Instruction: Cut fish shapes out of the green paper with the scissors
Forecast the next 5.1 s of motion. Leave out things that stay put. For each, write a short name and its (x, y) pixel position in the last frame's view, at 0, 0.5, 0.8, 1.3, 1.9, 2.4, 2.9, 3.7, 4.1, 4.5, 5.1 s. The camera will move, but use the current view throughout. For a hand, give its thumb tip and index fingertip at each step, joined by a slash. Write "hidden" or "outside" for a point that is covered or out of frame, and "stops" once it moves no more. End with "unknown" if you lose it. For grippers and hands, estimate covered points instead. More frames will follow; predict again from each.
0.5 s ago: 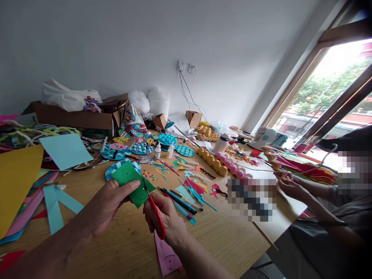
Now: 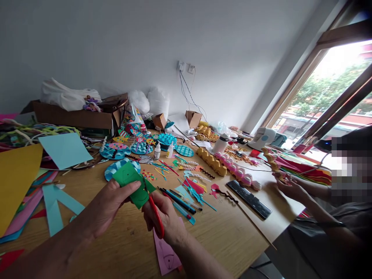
green paper piece: (133, 181) (131, 181) (130, 181) (129, 184) (128, 184) (127, 185) (128, 184) (129, 185) (130, 186) stops
left hand: (145, 179)/(142, 183) (144, 179)/(137, 185) (143, 179)/(135, 185) (141, 179)/(137, 182) (142, 180)/(143, 181) (142, 183)/(138, 183) (142, 180)/(138, 182) (142, 179)/(142, 177) (144, 182)/(142, 181) stops

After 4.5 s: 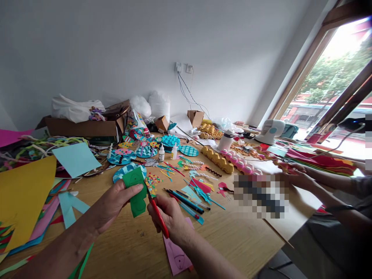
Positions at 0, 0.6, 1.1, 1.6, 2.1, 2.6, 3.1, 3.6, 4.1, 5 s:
green paper piece: (135, 189) (135, 192) (133, 193) (130, 196) (129, 196) (135, 198) (136, 198) (138, 198) stops
left hand: (148, 183)/(147, 185) (148, 186)/(146, 185) (146, 184)/(141, 187) (145, 186)/(140, 190) (144, 184)/(141, 188) (150, 184)/(144, 191) (149, 184)/(147, 188) (150, 185)/(146, 192) (150, 189)/(148, 192) (151, 186)/(149, 189)
right hand: (142, 204)/(154, 216) (142, 204)/(156, 217) (145, 208)/(156, 217) (146, 211)/(154, 220) (145, 210)/(155, 220) (142, 207)/(153, 217) (144, 206)/(154, 218) (142, 206)/(154, 217) (143, 204)/(154, 218) (148, 206)/(155, 216)

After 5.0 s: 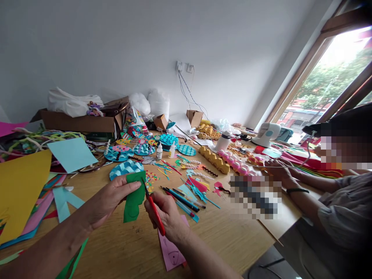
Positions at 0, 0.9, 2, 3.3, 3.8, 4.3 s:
green paper piece: (134, 197) (131, 199) (131, 201) (128, 204) (118, 188) (125, 208)
red-handled scissors: (152, 204) (150, 204) (150, 204) (152, 202) (171, 183) (153, 189)
left hand: (148, 182)/(146, 186) (147, 183)/(142, 186) (146, 183)/(142, 186) (147, 186)/(141, 192) (134, 173)/(130, 177) (134, 204)/(131, 204)
right hand: (145, 203)/(152, 213) (142, 204)/(149, 213) (143, 202)/(151, 214) (139, 199)/(149, 211) (156, 186)/(163, 187) (135, 201)/(147, 195)

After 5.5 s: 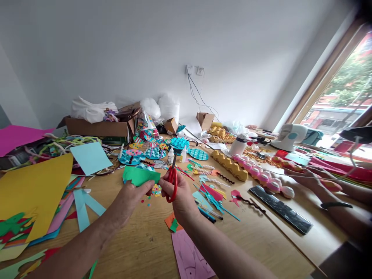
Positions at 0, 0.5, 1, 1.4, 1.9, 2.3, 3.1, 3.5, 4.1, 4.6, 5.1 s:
green paper piece: (141, 176) (141, 179) (124, 175) (123, 177) (127, 177) (129, 178) (133, 179) (134, 179) (138, 177) (141, 181) (150, 192)
red-handled scissors: (173, 177) (170, 179) (162, 211) (158, 211) (162, 211) (163, 212) (168, 214) (168, 217) (168, 214) (177, 197) (182, 183)
left hand: (155, 180)/(150, 189) (160, 183)/(152, 194) (150, 174)/(146, 178) (149, 175)/(145, 178) (153, 177)/(150, 179) (154, 180)/(151, 183) (155, 183)/(154, 186) (157, 186)/(155, 188) (158, 184)/(155, 188) (160, 186)/(157, 187) (148, 172)/(152, 166)
right hand: (158, 181)/(165, 180) (153, 184)/(163, 183) (148, 207)/(155, 221) (143, 206)/(157, 221) (149, 208)/(163, 221) (152, 210)/(165, 221) (154, 211)/(169, 221) (159, 212)/(175, 221) (153, 212)/(165, 226) (160, 199)/(167, 199) (167, 191)/(173, 185)

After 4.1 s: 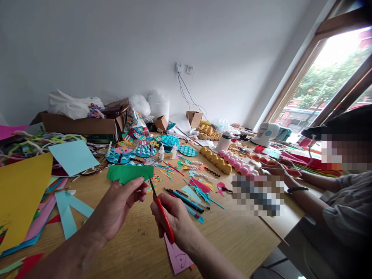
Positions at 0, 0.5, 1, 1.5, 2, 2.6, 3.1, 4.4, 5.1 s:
green paper piece: (130, 173) (132, 177) (141, 187) (129, 200) (131, 201) (131, 204) (130, 208) (128, 212) (133, 213)
red-handled scissors: (159, 207) (169, 190) (172, 177) (162, 197) (162, 209) (162, 209) (163, 211) (163, 213) (161, 215)
left hand: (149, 178)/(146, 183) (152, 180)/(149, 182) (140, 168)/(143, 162) (149, 184)/(142, 190) (150, 184)/(147, 186) (152, 184)/(148, 189) (154, 186)/(147, 191) (154, 193)/(149, 197) (157, 195)/(151, 199)
right hand: (145, 205)/(157, 218) (152, 193)/(159, 193) (158, 185)/(165, 179) (149, 194)/(158, 201) (149, 211)/(160, 218) (151, 211)/(161, 218) (145, 211)/(159, 220) (148, 214)/(158, 223) (145, 211)/(159, 223)

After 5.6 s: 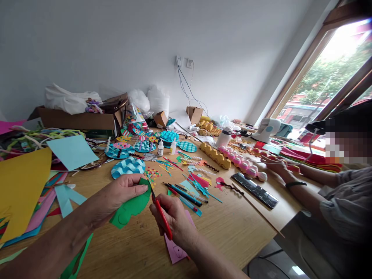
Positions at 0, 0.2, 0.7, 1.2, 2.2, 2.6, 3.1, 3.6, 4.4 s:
green paper piece: (131, 206) (130, 206) (123, 220) (131, 169) (122, 166) (117, 165) (120, 168) (122, 169) (124, 169)
red-handled scissors: (159, 207) (160, 207) (152, 186) (165, 165) (156, 181) (151, 204) (150, 204) (151, 203) (154, 204)
left hand: (155, 187)/(148, 193) (154, 187)/(147, 191) (148, 204)/(145, 203) (146, 172)/(146, 177) (142, 170)/(138, 179) (143, 169)/(140, 171) (144, 171)/(143, 175) (146, 173)/(143, 177) (146, 173)/(146, 179)
right hand: (143, 203)/(158, 216) (145, 202)/(156, 215) (137, 202)/(148, 190) (150, 167)/(157, 166) (142, 178)/(147, 184) (141, 203)/(148, 212) (138, 199)/(144, 212) (138, 196)/(146, 211) (139, 196)/(150, 211)

